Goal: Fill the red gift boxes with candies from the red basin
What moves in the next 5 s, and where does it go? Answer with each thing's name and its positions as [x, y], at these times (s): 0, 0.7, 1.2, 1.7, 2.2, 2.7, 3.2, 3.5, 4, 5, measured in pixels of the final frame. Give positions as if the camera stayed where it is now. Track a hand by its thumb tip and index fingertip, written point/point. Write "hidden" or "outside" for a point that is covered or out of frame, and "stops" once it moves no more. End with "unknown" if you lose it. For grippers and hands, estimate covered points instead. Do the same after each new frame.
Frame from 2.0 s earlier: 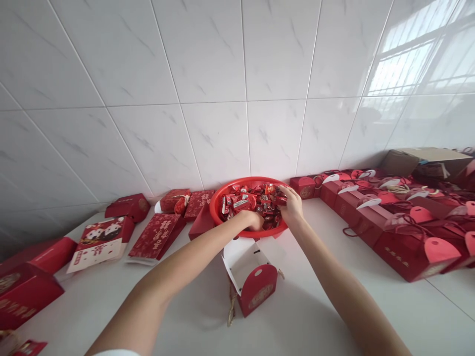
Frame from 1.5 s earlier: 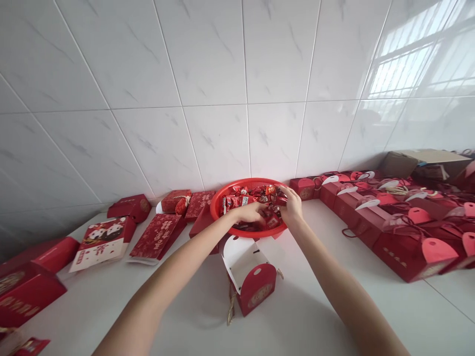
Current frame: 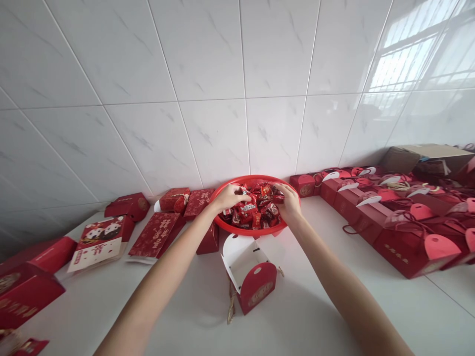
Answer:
small red gift box with gold cord: [251, 276] [251, 276] [251, 276] [251, 276] [251, 276] [251, 276] [251, 276] [251, 276] [250, 283] [258, 282]
handful of red wrapped candies: [277, 196] [278, 196] [280, 196] [279, 196] [279, 196] [270, 195] [251, 239] [247, 278] [247, 278] hidden
left hand: [252, 199]/[248, 200] [251, 220]/[259, 218] [252, 233]/[250, 230] [253, 205]/[254, 208] [244, 200]/[251, 200] [249, 202]/[254, 197] [224, 205]/[229, 203] [226, 209]/[232, 208] [230, 215]/[236, 208] [257, 256]/[256, 244]
right hand: [274, 184]/[276, 187] [277, 184]/[279, 186] [278, 185]/[280, 186] [277, 184]/[280, 186] [276, 185]/[279, 186] [266, 185]/[267, 187] [240, 251]/[237, 247] [246, 266]/[228, 256] [266, 249]/[256, 250] [268, 261]/[259, 254]

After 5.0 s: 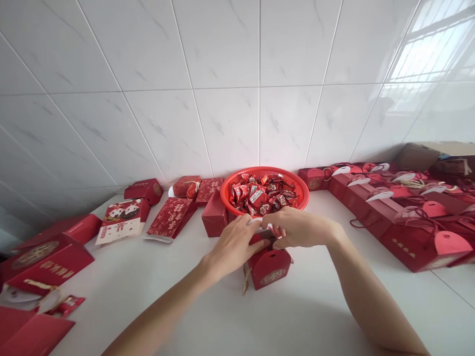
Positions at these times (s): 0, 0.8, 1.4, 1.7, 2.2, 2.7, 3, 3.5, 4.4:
small red gift box with gold cord: [267, 262] [262, 268] [265, 269] [262, 269] [265, 266] [262, 261] [263, 260] [257, 268] [286, 251]
left hand: [266, 240]/[265, 230] [256, 250]/[265, 241] [263, 269]/[265, 237] [269, 258]/[270, 223] [262, 261]/[261, 245] [259, 252]/[260, 238] [261, 249]/[262, 231] [250, 224]/[250, 212] [253, 235]/[261, 221]
right hand: [277, 244]/[268, 238] [265, 253]/[273, 248] [265, 259]/[271, 259] [278, 267]/[288, 261] [279, 254]/[277, 248] [283, 257]/[289, 244] [276, 237]/[276, 230] [271, 228]/[276, 229] [296, 209]/[301, 213]

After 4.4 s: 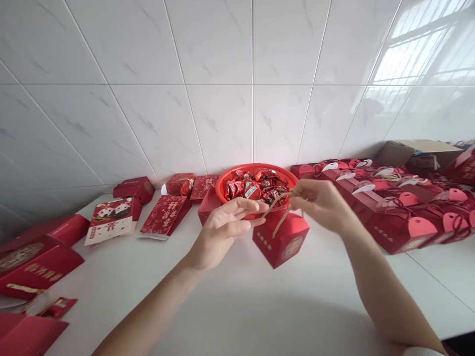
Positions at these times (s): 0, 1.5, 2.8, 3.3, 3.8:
small red gift box with gold cord: [281, 237] [311, 184] stops
left hand: [252, 223]/[259, 211] [285, 268]/[282, 266] [287, 269]/[283, 267] [287, 270]/[282, 268] [288, 267]/[286, 265]
right hand: [290, 201]/[294, 204] [304, 183]/[307, 179] [282, 188]/[281, 184] unknown

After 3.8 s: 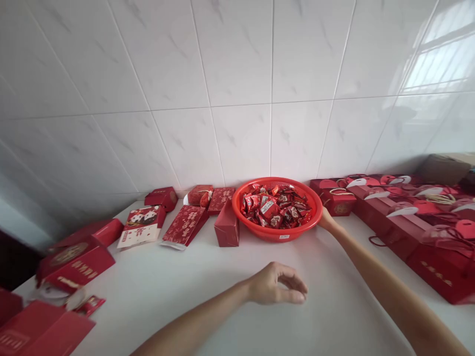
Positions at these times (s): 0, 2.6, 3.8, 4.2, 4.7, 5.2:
small red gift box with red cord: [162, 199] [155, 187] [280, 275] [272, 276] [277, 290] [277, 282]
left hand: [309, 302]/[306, 296] [148, 172]/[146, 172] [279, 291]/[271, 298] [266, 280]/[263, 262] [271, 305]/[267, 252] [270, 289]/[266, 246]
right hand: [306, 203]/[301, 199] [288, 306]/[277, 316] [306, 262]/[291, 265] [304, 278]/[282, 270] [288, 268]/[280, 244] [291, 271]/[286, 244]

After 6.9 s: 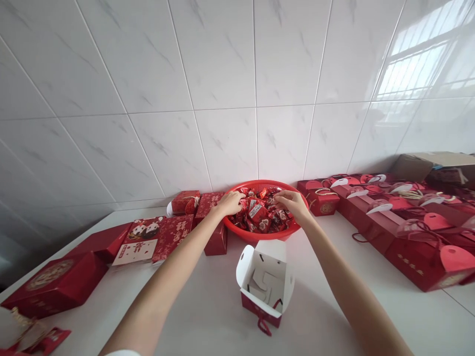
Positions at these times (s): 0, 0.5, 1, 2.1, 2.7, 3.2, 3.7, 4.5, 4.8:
handful of red wrapped candies: hidden [277, 203] [276, 200] [280, 196] [286, 198] stops
left hand: [241, 207]/[249, 199] [252, 196]/[253, 188] [266, 204]/[272, 206] [276, 195]/[269, 192] [278, 210]/[278, 208] [263, 230]/[266, 226] [265, 208]/[270, 210] [258, 228]/[252, 226] [263, 212]/[254, 215]
right hand: [273, 197]/[274, 198] [269, 195]/[271, 201] [271, 193]/[274, 199] [276, 193]/[276, 190] [281, 189]/[288, 188] [285, 190]/[288, 189] [284, 189]/[287, 187] [283, 186]/[285, 188] [282, 186]/[285, 188]

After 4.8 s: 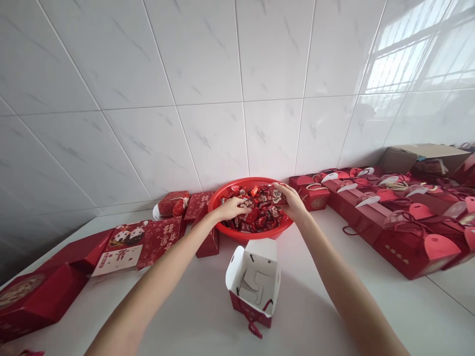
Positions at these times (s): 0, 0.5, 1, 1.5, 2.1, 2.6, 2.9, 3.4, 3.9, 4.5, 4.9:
left hand: [253, 211]/[245, 214] [244, 208]/[243, 205] [264, 235]/[279, 233] [266, 231]/[270, 238] [262, 235]/[268, 237] [250, 203]/[254, 206] [254, 200]/[253, 203] [272, 196]/[268, 193] [265, 197]/[270, 195] [259, 183]/[260, 179] [259, 184]/[257, 185]
right hand: [271, 183]/[274, 185] [270, 183]/[271, 186] [274, 181]/[277, 184] [276, 180]/[279, 184] [277, 180]/[280, 184] [275, 182]/[277, 184] [272, 183]/[275, 185] [270, 187]/[273, 186] [284, 182]/[288, 182] [280, 182]/[283, 181] [276, 185]/[277, 183]

